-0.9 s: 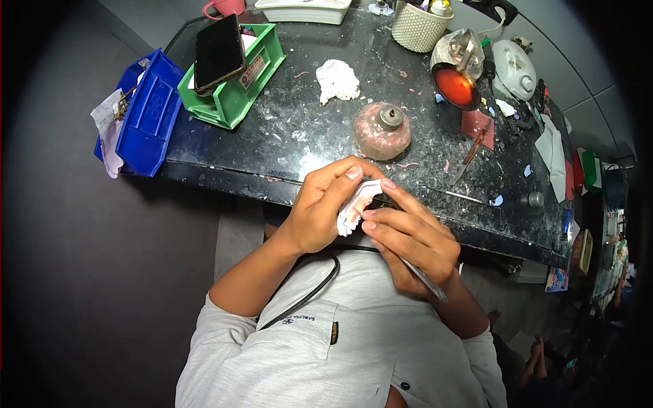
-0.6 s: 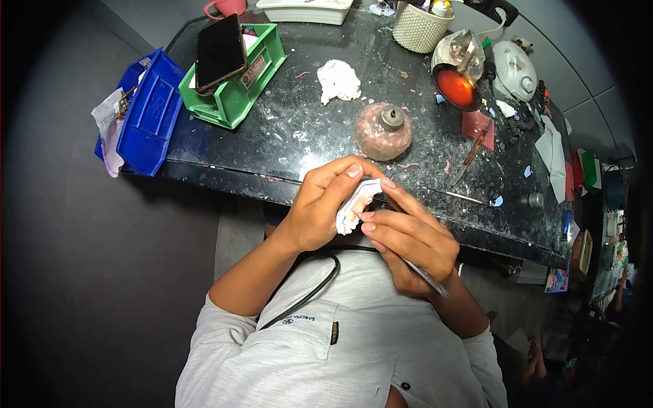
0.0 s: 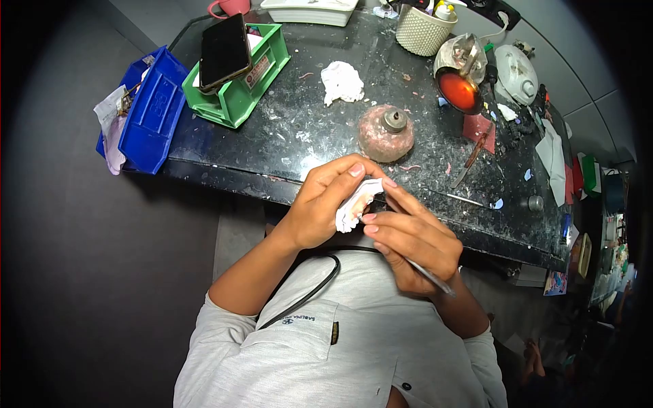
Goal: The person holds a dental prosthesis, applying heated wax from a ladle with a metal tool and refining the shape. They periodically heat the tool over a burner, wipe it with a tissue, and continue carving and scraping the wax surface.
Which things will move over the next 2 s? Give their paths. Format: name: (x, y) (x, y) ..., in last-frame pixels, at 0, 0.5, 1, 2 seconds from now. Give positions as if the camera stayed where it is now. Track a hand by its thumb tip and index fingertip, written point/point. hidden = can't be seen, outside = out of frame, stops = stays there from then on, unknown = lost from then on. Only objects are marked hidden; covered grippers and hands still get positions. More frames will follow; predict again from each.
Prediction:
white dental cast with pink wax denture: (356, 205) (360, 205) (372, 196) (378, 195)
metal wax carving tool: (413, 264) (414, 251) (521, 188) (424, 255)
left hand: (359, 165)/(385, 180) (363, 166)/(388, 179) (363, 173)/(375, 161) (381, 213)/(362, 181)
right hand: (384, 230)/(378, 224) (384, 223)/(381, 214) (497, 172)/(494, 170) (395, 222)/(398, 212)

